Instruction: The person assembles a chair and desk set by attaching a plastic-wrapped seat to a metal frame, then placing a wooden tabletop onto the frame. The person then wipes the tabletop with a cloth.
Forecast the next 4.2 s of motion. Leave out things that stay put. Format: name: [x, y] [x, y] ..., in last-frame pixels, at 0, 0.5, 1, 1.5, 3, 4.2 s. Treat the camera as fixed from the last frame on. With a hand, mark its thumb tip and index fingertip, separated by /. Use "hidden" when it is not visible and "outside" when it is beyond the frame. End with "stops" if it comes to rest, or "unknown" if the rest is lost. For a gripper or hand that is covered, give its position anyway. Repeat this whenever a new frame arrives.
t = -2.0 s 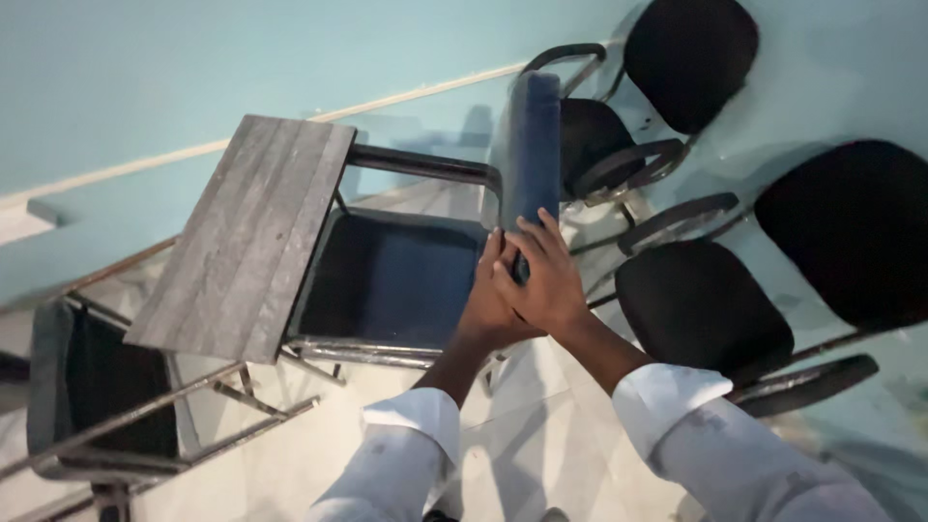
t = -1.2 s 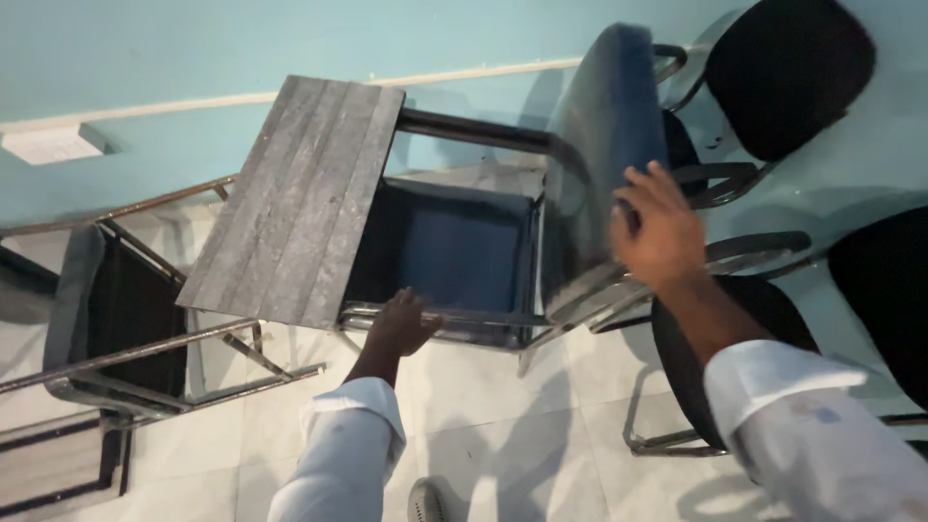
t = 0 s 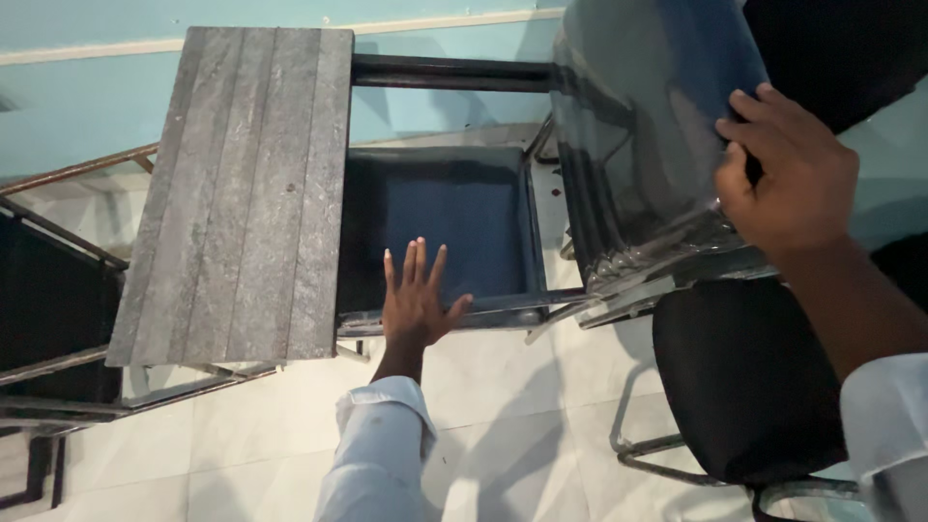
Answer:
black chair with grey wooden desk top: [428, 203] [426, 198] [438, 199] [441, 197] [452, 190] [431, 171]
left hand: [468, 300]/[441, 248] [470, 297]/[443, 242] [468, 291]/[443, 237] [470, 282]/[443, 229] [470, 271]/[433, 250] [470, 275]/[435, 268]
right hand: [736, 144]/[733, 131] [732, 129]/[727, 117] [735, 123]/[728, 102] [729, 112]/[723, 100] [740, 101]/[737, 91] [747, 95]/[738, 88]

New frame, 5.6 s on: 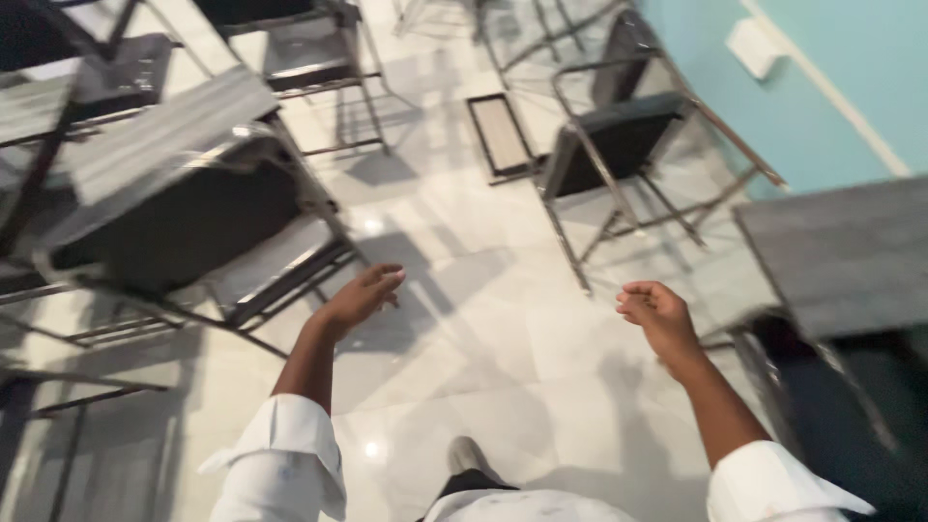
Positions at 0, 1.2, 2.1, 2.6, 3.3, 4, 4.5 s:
black desk chair with loose plastic wrap on backrest: [225, 218] [225, 218] [286, 176] [278, 189] [283, 189] [288, 184] [303, 188]
left hand: [401, 276]/[401, 271] [253, 219]/[254, 224] [281, 165]/[233, 105] [262, 172]/[241, 126] [249, 170]/[242, 132] [247, 175]/[246, 134] [259, 187]/[255, 145]
right hand: [627, 299]/[624, 290] [433, 135]/[426, 144] [340, 120]/[304, 78] [334, 119]/[301, 100] [335, 121]/[311, 111] [343, 122]/[324, 115] [356, 123]/[342, 120]

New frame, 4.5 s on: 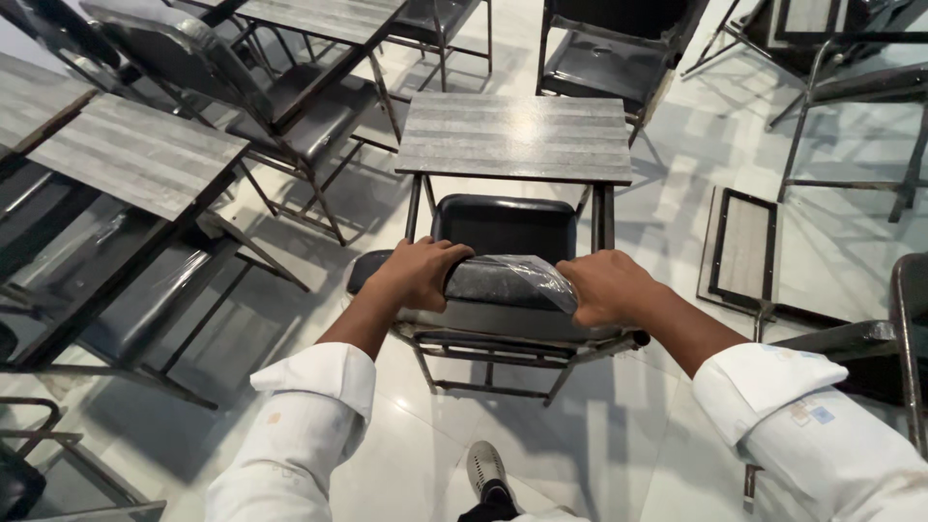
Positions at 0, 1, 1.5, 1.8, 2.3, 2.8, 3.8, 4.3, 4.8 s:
black desk chair with loose plastic wrap on backrest: [505, 244] [468, 258] [433, 270] [429, 292] [436, 342] [461, 397] [492, 440] stops
left hand: [438, 304]/[468, 251] [420, 321]/[451, 268] [398, 347]/[429, 307] [381, 374]/[418, 333] [402, 447]/[432, 409] outside [416, 493]/[436, 448] [292, 318]/[309, 297] [324, 282]/[340, 266]
right hand: [586, 311]/[574, 291] [576, 323]/[557, 302] [535, 372]/[526, 339] [531, 414]/[519, 378] [559, 500]/[552, 457] outside outside [487, 500]/[528, 474] [427, 455]/[451, 435]

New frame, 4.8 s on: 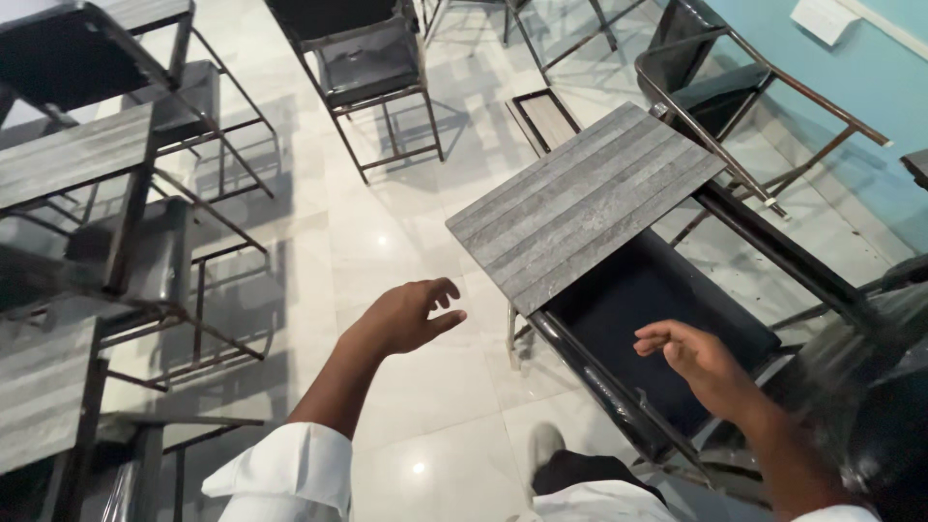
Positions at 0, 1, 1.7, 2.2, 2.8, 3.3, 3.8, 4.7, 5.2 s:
black desk chair with loose plastic wrap on backrest: [660, 312] [623, 280] [609, 261] [621, 267] [680, 342] [725, 355] [735, 395] [782, 376] [787, 392]
left hand: [460, 315]/[450, 297] [474, 131]/[472, 134] [527, 172]/[522, 161] [515, 181]/[498, 177] [574, 198]/[559, 207] [617, 214]/[615, 204] [664, 207]/[647, 198] [697, 218]/[674, 205] [708, 222]/[681, 208]
right hand: [671, 345]/[644, 336] [813, 415]/outside [761, 424]/[918, 448] [780, 430]/outside outside outside unknown

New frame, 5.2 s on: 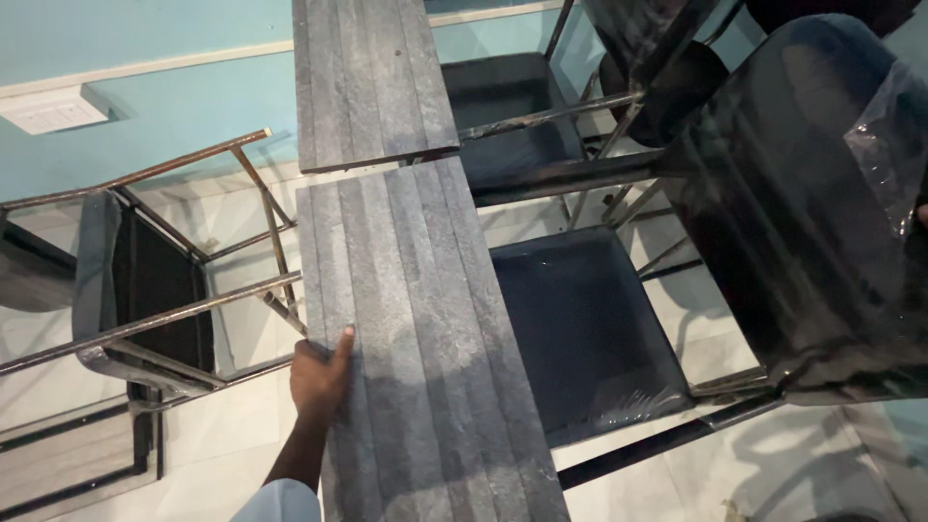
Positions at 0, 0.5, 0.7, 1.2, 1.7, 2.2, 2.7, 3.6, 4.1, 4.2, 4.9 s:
black desk chair with loose plastic wrap on backrest: [573, 326] [576, 328] [577, 331] [575, 337] [569, 327] [574, 331] [571, 336] [590, 331] [618, 337] stops
left hand: [351, 332]/[316, 350] [355, 334]/[318, 351] [350, 332]/[317, 349] [345, 327]/[312, 345] [338, 331]/[291, 316] [331, 344]/[295, 332] [332, 354]/[299, 343] [357, 436]/[344, 398] outside outside outside
right hand: [858, 234]/[903, 230] [723, 322]/[746, 306] [682, 348]/[698, 331] [637, 379]/[646, 362] [611, 410]/[618, 407] [612, 417]/[615, 412] [615, 411]/[622, 418] [604, 416]/[622, 425] [616, 500]/[630, 440] outside/[606, 483] outside

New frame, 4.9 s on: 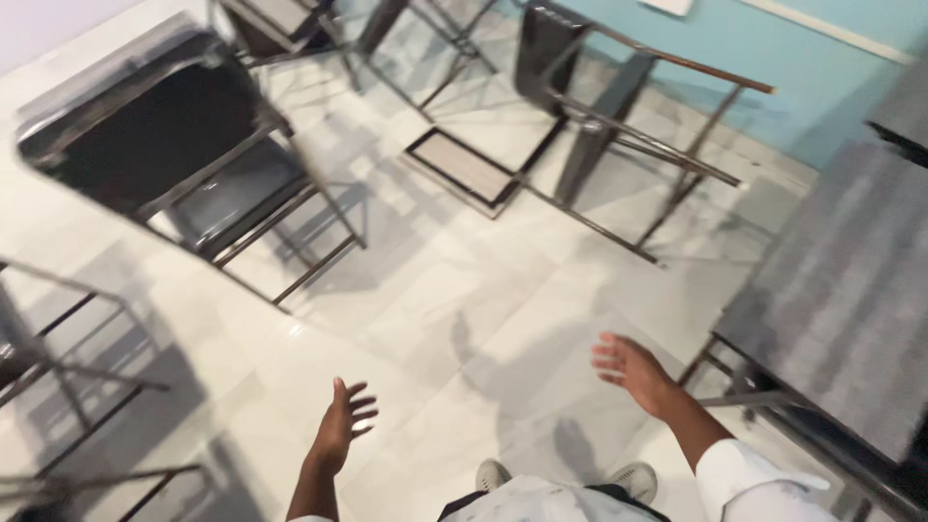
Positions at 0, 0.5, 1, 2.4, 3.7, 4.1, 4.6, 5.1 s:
left hand: [337, 380]/[365, 386] [242, 392]/[290, 377] [281, 294]/[318, 293] [204, 155]/[245, 161] outside/[343, 27] [318, 5]/[342, 33] [325, 10]/[346, 38] [349, 36]/[360, 66]
right hand: [613, 337]/[599, 337] [556, 288]/[538, 293] [558, 199]/[542, 209] [437, 93]/[427, 105] [469, 56]/[463, 61] [453, 47]/[449, 54] [458, 70]/[459, 80] [436, 100]/[447, 111]

